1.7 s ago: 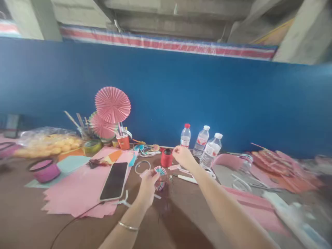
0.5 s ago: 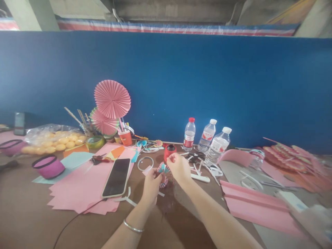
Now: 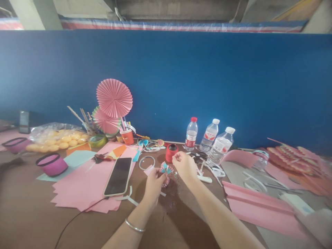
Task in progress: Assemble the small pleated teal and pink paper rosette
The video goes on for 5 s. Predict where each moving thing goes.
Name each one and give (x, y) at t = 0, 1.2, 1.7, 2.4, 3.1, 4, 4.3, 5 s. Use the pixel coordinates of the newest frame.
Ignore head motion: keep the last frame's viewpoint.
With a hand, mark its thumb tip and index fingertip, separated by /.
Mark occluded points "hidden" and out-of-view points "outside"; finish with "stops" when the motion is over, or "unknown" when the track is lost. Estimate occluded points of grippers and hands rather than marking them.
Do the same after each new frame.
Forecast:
right hand: (176, 157)/(176, 159) (172, 179)/(172, 181) (171, 180)/(171, 180) (170, 175)/(169, 178) (171, 176)/(170, 178) (174, 171)/(176, 174) (173, 171)/(174, 175) (173, 174)/(171, 176)

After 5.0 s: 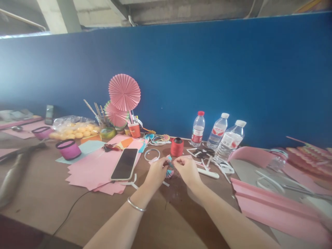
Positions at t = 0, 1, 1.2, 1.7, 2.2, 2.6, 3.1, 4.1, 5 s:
left hand: (168, 167)/(171, 164) (169, 166)/(169, 162) (168, 162)/(166, 160) (167, 160)/(164, 159) (171, 162)/(170, 158) (168, 160)/(166, 157) (172, 165)/(171, 162) (172, 166)/(174, 162) (170, 165)/(169, 161)
right hand: (176, 163)/(174, 166) (175, 166)/(173, 167) (176, 168)/(174, 170) (172, 170)/(172, 173) (177, 162)/(180, 166) (175, 165)/(179, 169) (178, 158)/(179, 162) (179, 157)/(177, 160) (174, 164)/(173, 165)

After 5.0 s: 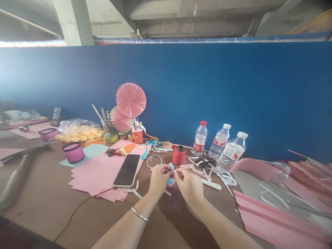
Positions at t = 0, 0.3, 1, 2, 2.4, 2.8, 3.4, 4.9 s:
left hand: (173, 173)/(172, 169) (171, 170)/(170, 167) (170, 167)/(168, 164) (172, 167)/(171, 168) (173, 168)/(172, 166) (176, 174)/(176, 170) (171, 170)/(170, 168) (174, 175)/(174, 171)
right hand: (177, 173)/(177, 174) (175, 177)/(175, 180) (176, 176)/(175, 177) (174, 175)/(172, 179) (181, 168)/(179, 170) (180, 168)/(178, 172) (176, 177)/(173, 179) (181, 169)/(179, 170)

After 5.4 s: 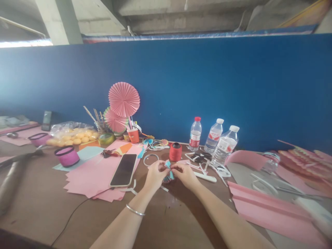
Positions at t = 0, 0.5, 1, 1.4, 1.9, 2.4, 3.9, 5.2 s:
left hand: (169, 170)/(167, 165) (170, 170)/(168, 171) (172, 169)/(168, 170) (170, 169)/(166, 168) (171, 172)/(171, 171) (171, 170)/(172, 173) (170, 169)/(170, 173) (170, 172)/(169, 176)

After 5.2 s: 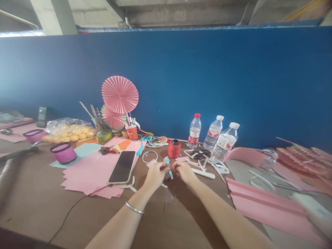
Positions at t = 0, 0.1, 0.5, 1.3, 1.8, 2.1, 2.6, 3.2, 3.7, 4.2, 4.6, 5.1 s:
left hand: (169, 169)/(168, 173) (170, 169)/(168, 174) (169, 171)/(169, 175) (169, 169)/(170, 172) (170, 167)/(170, 172) (171, 166)/(171, 170) (171, 168)/(172, 172) (167, 164)/(168, 167) (167, 163)/(168, 166) (169, 165)/(170, 168) stops
right hand: (178, 171)/(173, 170) (178, 171)/(173, 172) (175, 169)/(174, 174) (173, 168)/(173, 171) (173, 167)/(173, 172) (172, 167)/(174, 172) (173, 167)/(175, 170) (182, 157)/(179, 159) (172, 165)/(169, 169) (173, 165)/(171, 165) (173, 167)/(170, 166) (174, 167)/(171, 167)

